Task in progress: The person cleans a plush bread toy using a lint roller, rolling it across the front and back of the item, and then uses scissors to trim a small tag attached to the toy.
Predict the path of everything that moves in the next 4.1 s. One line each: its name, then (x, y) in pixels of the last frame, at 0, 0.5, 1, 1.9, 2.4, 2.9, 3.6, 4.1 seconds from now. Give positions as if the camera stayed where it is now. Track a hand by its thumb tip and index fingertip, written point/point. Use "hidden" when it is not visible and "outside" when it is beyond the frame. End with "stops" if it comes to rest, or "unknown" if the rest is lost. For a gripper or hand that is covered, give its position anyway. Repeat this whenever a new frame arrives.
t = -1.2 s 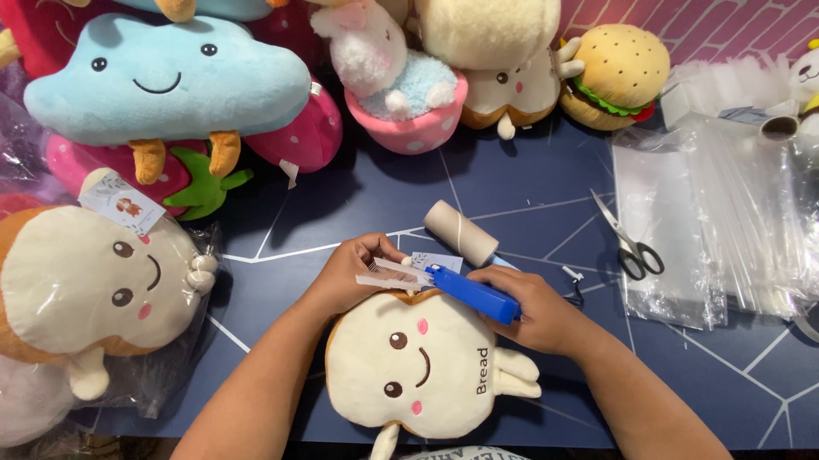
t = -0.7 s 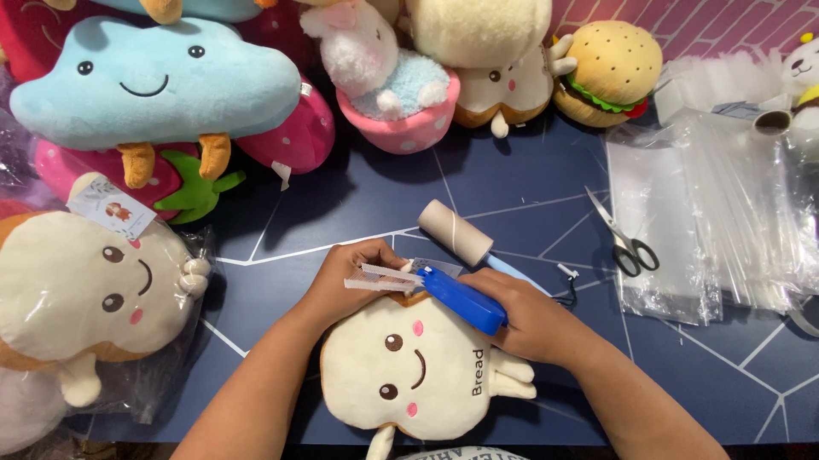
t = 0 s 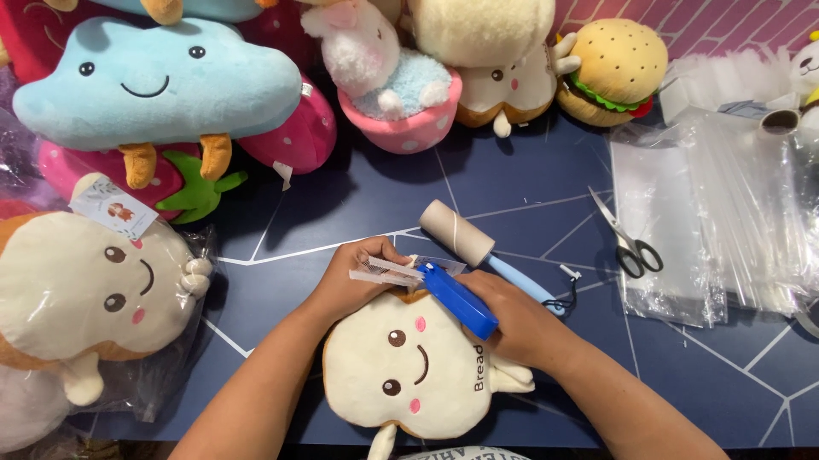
bread slice plush toy: (408, 362) (405, 361) (397, 363) (404, 352) (401, 358) (400, 356) (399, 358) (390, 291)
blue tagging gun: (457, 299) (457, 297) (452, 302) (535, 251) (557, 204) (554, 205) (561, 224) (561, 224)
small printed paper tag: (442, 266) (440, 262) (436, 263) (414, 262) (410, 269) (412, 271) (416, 268) hidden
left hand: (411, 278)/(404, 268) (413, 280)/(409, 272) (409, 291)/(415, 270) (386, 280)/(394, 257) (404, 272)/(408, 263) (404, 264)/(411, 257) (402, 267)/(398, 260) (317, 195)/(364, 205)
right hand: (461, 322)/(448, 282) (459, 317)/(442, 285) (452, 317)/(456, 300) (522, 283)/(499, 274) (550, 221)/(570, 193) (558, 228)/(578, 190) (469, 310)/(460, 261) (444, 321)/(462, 253)

